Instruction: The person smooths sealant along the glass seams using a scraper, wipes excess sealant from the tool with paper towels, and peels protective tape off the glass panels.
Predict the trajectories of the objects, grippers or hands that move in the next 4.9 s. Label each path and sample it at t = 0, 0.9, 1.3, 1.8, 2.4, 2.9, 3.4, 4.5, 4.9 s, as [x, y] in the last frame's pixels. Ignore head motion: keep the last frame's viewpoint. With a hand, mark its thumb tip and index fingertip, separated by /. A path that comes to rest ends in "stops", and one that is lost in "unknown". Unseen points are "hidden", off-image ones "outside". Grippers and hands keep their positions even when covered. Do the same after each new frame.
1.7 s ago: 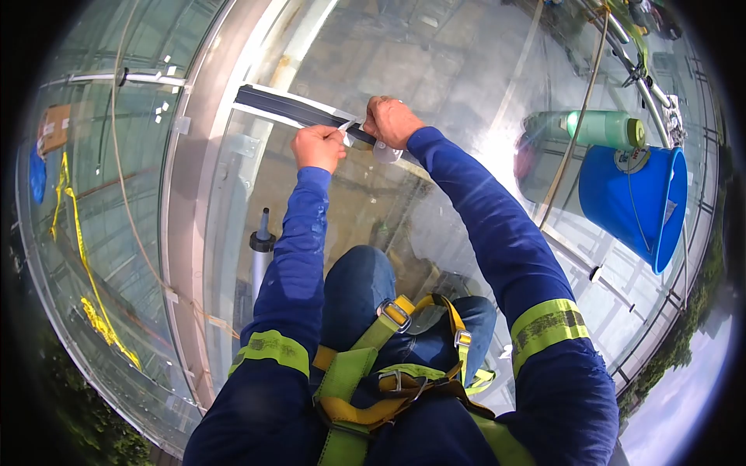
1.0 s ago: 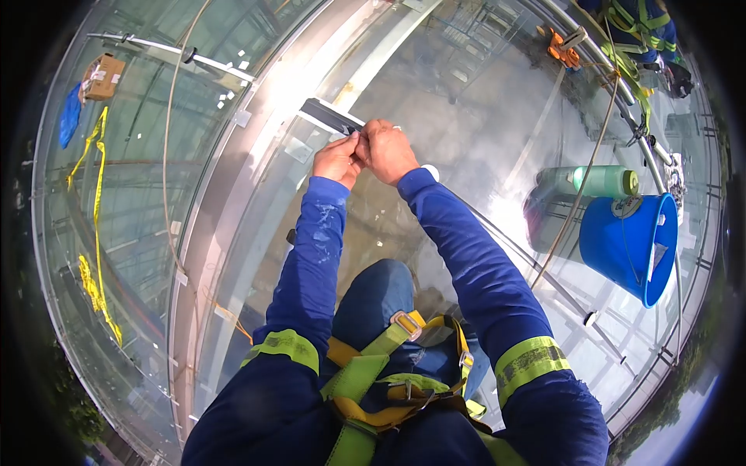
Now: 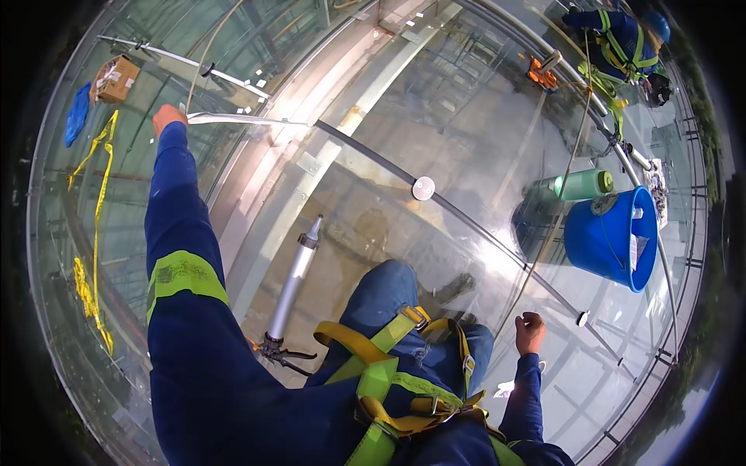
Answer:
strip of white masking tape: [239, 119] [473, 30] [621, 100] [662, 82] [685, 168] hidden hidden hidden hidden
right hand: [519, 320]/[525, 317] [530, 379]/[535, 377] [586, 308]/[589, 307] [578, 276]/[596, 272] [580, 274]/[597, 271] [587, 275]/[600, 270] [581, 275]/[596, 271] [511, 390]/[514, 391] [513, 394]/[512, 396]

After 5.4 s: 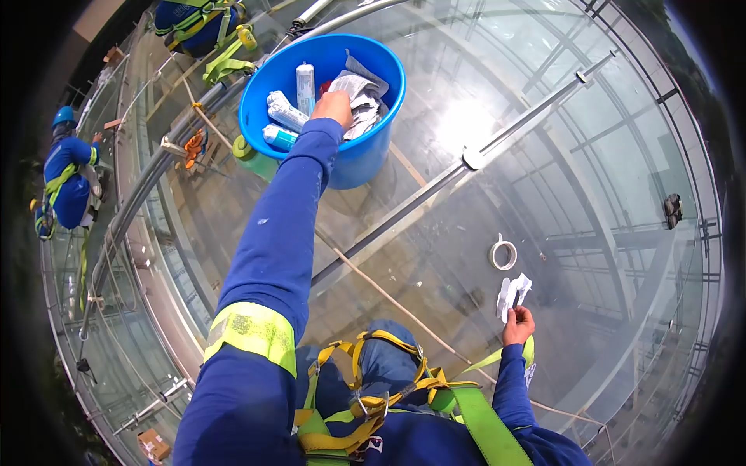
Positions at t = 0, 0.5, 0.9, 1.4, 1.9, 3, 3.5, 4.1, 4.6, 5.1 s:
crumpled piece of printed paper: [347, 91] [310, 68] [306, 323] [226, 444] [233, 418] [233, 429] [243, 424] stops
flat metal scraper: hidden [522, 292] [516, 274] [284, 359] [216, 336] [195, 341] [190, 363] [193, 367] [190, 377] [196, 375]
left hand: [345, 112]/[344, 102] [312, 78]/[301, 82] [296, 327]/[288, 323] [227, 450]/[226, 451] [233, 424]/[232, 419] [234, 437]/[234, 439] [246, 427]/[245, 428] stops
right hand: [512, 310]/[515, 309] [519, 301]/[522, 301] [510, 283]/[513, 279] [296, 371]/[296, 362] [225, 343]/[219, 335] [201, 344]/[196, 339] [189, 363]/[190, 359] [191, 365]/[192, 363] [189, 376]/[190, 373] [190, 375]/[192, 370]

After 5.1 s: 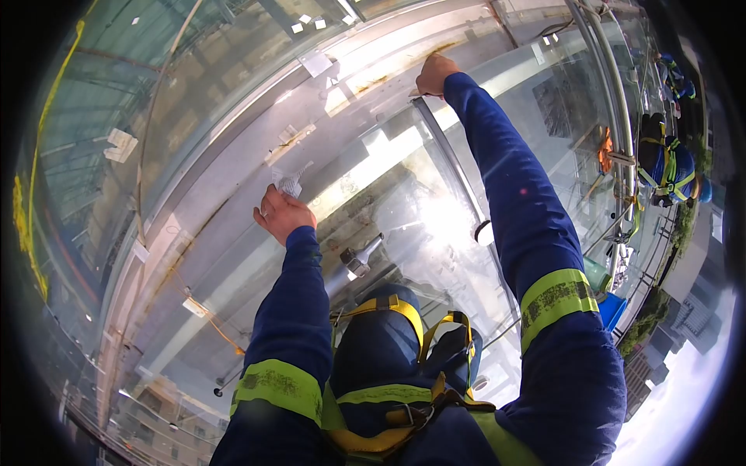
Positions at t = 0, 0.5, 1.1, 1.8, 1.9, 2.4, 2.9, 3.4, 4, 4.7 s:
crumpled piece of printed paper: [288, 186] [288, 185] [288, 184] [288, 185] [287, 179] [487, 385] [481, 451] [484, 438] [493, 421] [491, 396]
flat metal scraper: [417, 94] [416, 96] [396, 90] [462, 151] [493, 235] [516, 429] [482, 441] [487, 431] [492, 422] [472, 387]
left hand: [283, 197]/[273, 187] [284, 198]/[272, 186] [284, 198]/[272, 186] [285, 197]/[272, 188] [281, 197]/[271, 187] [478, 386]/[479, 379] [484, 452]/[491, 445] [482, 441]/[484, 436] [495, 423]/[494, 419] [495, 396]/[499, 389]
right hand: [426, 86]/[429, 87] [427, 91]/[427, 90] [407, 87]/[406, 89] [473, 164]/[464, 157] [503, 245]/[498, 237] [517, 441]/[515, 437] [477, 452]/[476, 450] [478, 444]/[478, 440] [486, 434]/[481, 432] [472, 392]/[471, 390]

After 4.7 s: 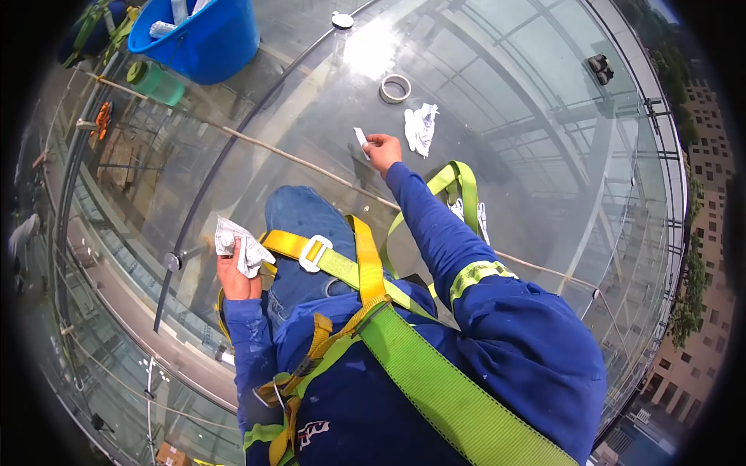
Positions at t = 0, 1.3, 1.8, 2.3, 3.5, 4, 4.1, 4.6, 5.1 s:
crumpled piece of printed paper: [241, 246] [241, 225] [207, 268] [205, 297] [204, 313] stops
flat metal scraper: [361, 140] [397, 86] stops
round-tipped metal scraper: hidden hidden hidden [243, 166] [178, 260] stops
left hand: [237, 242]/[232, 232] [237, 220]/[234, 214] [203, 266]/[199, 261] [200, 295]/[197, 292] [199, 311]/[198, 303] unknown
right hand: [363, 144]/[366, 141] [407, 127]/[417, 118] [409, 127]/[419, 120] [248, 178]/[244, 171] [182, 265]/[181, 259] stops

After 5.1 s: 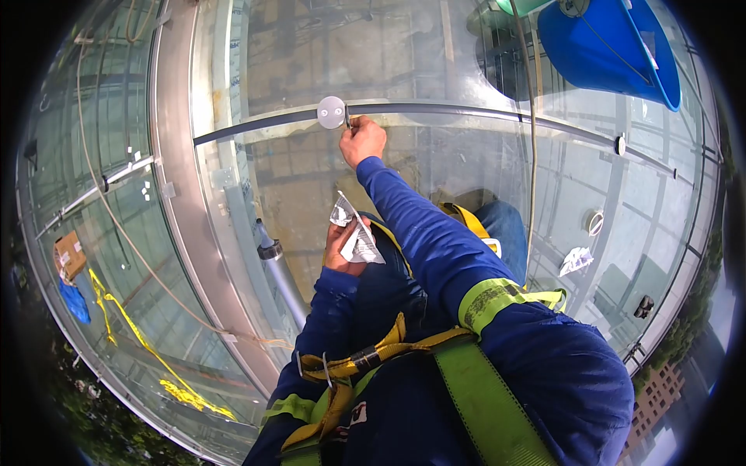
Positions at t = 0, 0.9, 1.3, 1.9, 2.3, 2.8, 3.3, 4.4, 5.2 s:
crumpled piece of printed paper: [353, 230] [354, 229] [415, 224] [517, 277] [527, 239] [538, 217] [554, 185] [388, 219] [354, 213]
white wiping cloth: [576, 260] [576, 260] [576, 260] [576, 260] [576, 260] [576, 260] [576, 260] [500, 163] [342, 130]
round-tipped metal scraper: [347, 119] [351, 112] [446, 214] [527, 282] [531, 264] [548, 235] [562, 231] [553, 240] [553, 240]
left hand: [349, 222]/[353, 212] [347, 219]/[351, 210] [404, 225]/[407, 212] [518, 280]/[515, 274] [527, 238]/[530, 235] [540, 218]/[539, 215] [556, 184]/[554, 178] [383, 220]/[387, 210] [345, 217]/[350, 204]
right hand: [347, 133]/[351, 126] [348, 118]/[350, 115] [460, 231]/[455, 220] [524, 300]/[522, 294] [535, 276]/[533, 266] [546, 253]/[549, 245] [562, 239]/[561, 235] [514, 144]/[505, 133] [343, 109]/[344, 103]

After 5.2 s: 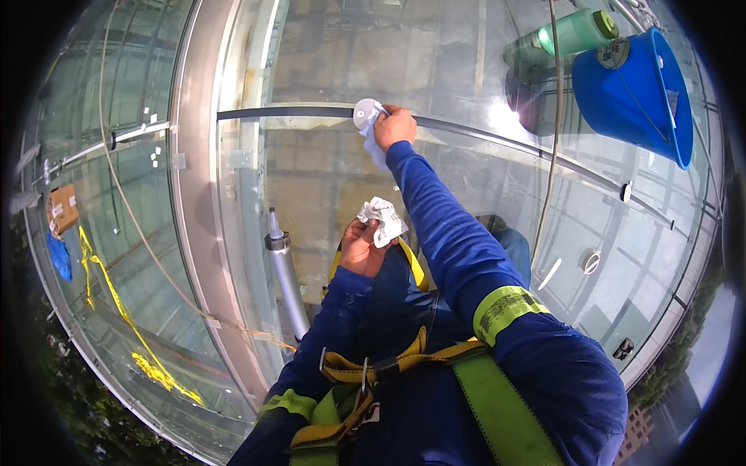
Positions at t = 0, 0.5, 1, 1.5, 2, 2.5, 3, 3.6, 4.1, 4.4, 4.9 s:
crumpled piece of printed paper: [381, 219] [383, 221] [380, 219] [406, 219] [409, 224] [401, 221] [384, 214] stops
white wiping cloth: [373, 134] [377, 141] [422, 196] [418, 185] stops
round-tipped metal scraper: [549, 274] [549, 274] [549, 274] [550, 268] [554, 268] [496, 110] [350, 103] [356, 99] stops
left hand: [372, 221]/[378, 209] [372, 224]/[381, 212] [371, 222]/[375, 209] [398, 225]/[406, 213] [400, 229]/[405, 218] [390, 224]/[398, 211] [377, 219]/[383, 204] stops
right hand: [382, 114]/[383, 108] [383, 128]/[383, 122] [446, 189]/[450, 171] [548, 273]/[555, 276] [546, 271]/[555, 275] [507, 124]/[506, 113] [355, 95]/[348, 100] [362, 94]/[352, 100] [360, 87]/[353, 98] [356, 88]/[351, 99] [359, 76]/[349, 86]

